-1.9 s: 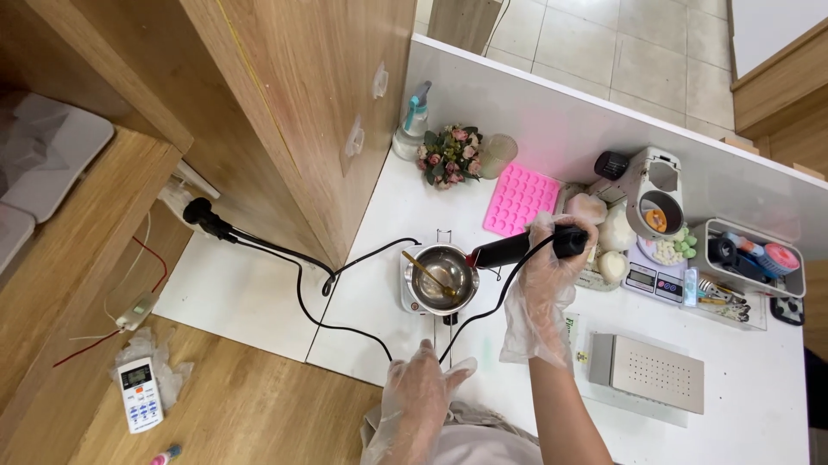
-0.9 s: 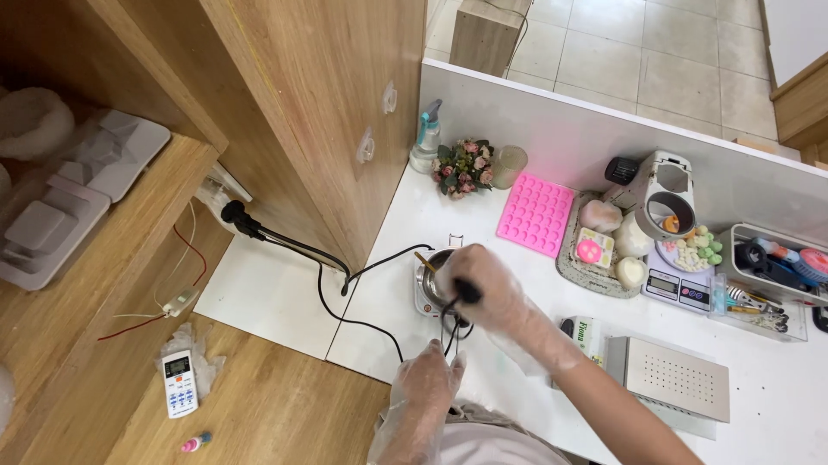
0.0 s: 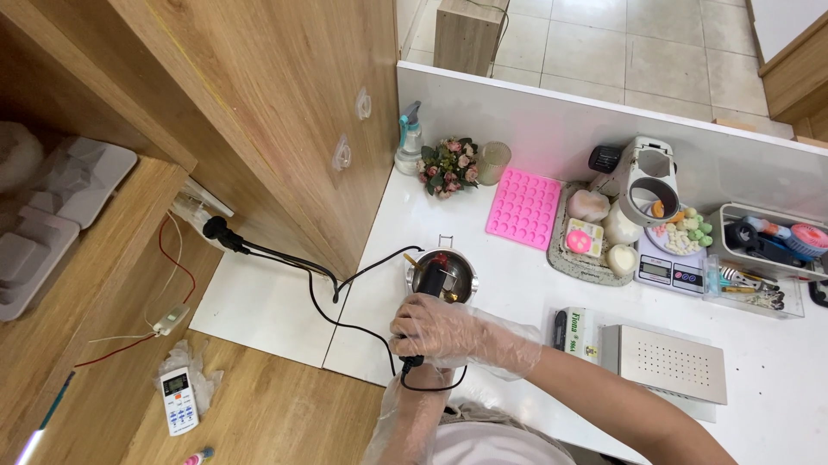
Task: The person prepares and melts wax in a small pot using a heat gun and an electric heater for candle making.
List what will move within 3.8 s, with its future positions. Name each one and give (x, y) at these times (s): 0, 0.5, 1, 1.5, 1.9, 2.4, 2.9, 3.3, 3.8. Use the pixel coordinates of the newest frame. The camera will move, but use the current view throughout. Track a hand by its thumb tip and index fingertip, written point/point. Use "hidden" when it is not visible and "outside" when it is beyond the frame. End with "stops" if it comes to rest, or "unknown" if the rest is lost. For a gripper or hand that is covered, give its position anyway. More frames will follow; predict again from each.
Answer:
black heat gun with red nozzle: (424, 304) (427, 294) (425, 295) (419, 294) (419, 287) (482, 228) (474, 216) (446, 210) (413, 219)
right hand: (411, 346)/(396, 344) (412, 334)/(392, 327) (411, 334)/(392, 328) (407, 335)/(387, 328) (398, 309)/(390, 303) (486, 201)/(508, 194) (479, 186)/(496, 176) (442, 172)/(459, 167) (405, 185)/(418, 175)

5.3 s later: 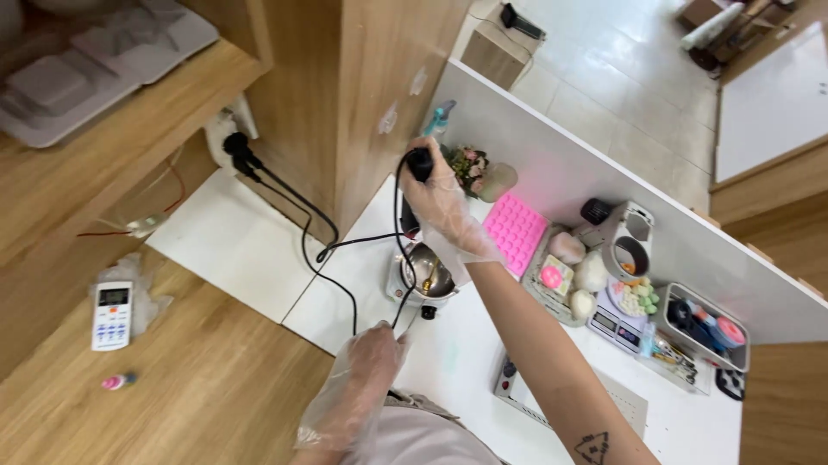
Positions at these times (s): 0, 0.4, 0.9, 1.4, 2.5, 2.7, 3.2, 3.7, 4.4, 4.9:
black heat gun with red nozzle: (413, 194) (391, 196) (388, 200) (391, 205) (390, 217) (412, 210) (482, 241) (474, 258) (486, 254) (496, 257)
left hand: (403, 335)/(384, 341) (402, 333)/(381, 340) (400, 336)/(381, 344) (398, 334)/(377, 349) (397, 336)/(374, 355) (399, 334)/(375, 354) (401, 336)/(375, 357) (405, 337)/(380, 357) stops
right hand: (403, 167)/(406, 154) (378, 170)/(382, 159) (374, 178)/(376, 163) (374, 183)/(375, 171) (367, 195)/(368, 182) (396, 186)/(401, 175) (509, 223)/(527, 224) (506, 241)/(521, 243) (496, 225)/(512, 227) (503, 230)/(519, 231)

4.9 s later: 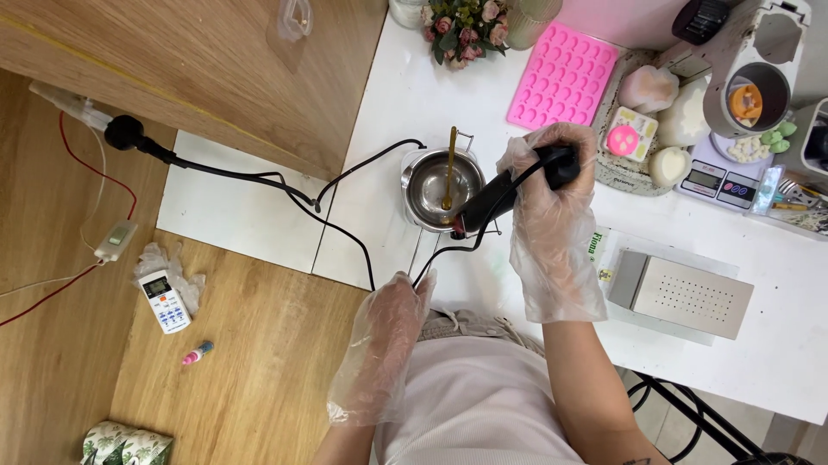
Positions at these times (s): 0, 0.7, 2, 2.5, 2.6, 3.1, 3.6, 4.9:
black heat gun with red nozzle: (510, 190) (510, 212) (501, 241) (482, 261) (485, 267) (465, 280) (553, 251) (522, 242)
right hand: (516, 148)/(545, 141) (531, 176)/(563, 165) (520, 214)/(547, 211) (473, 226)/(499, 226) (470, 237)/(499, 238) (443, 280)/(480, 242) (538, 249)/(557, 227) (514, 246)/(542, 216)

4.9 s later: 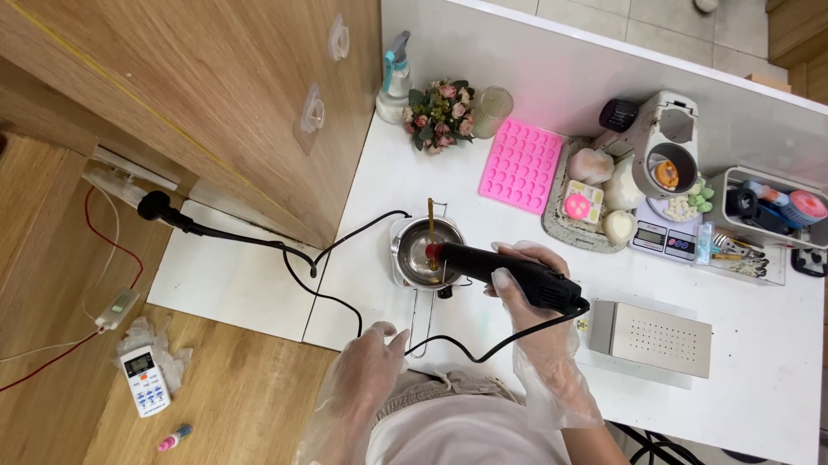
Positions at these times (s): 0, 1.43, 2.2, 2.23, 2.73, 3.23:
black heat gun with red nozzle: (505, 273) (322, 374) (241, 366) (240, 363) (231, 315) (216, 283)
left hand: (404, 334)/(392, 332) (326, 364)/(367, 362) (260, 370)/(272, 366) (258, 369)/(268, 364) (238, 310)/(244, 311) (241, 292)/(216, 300)

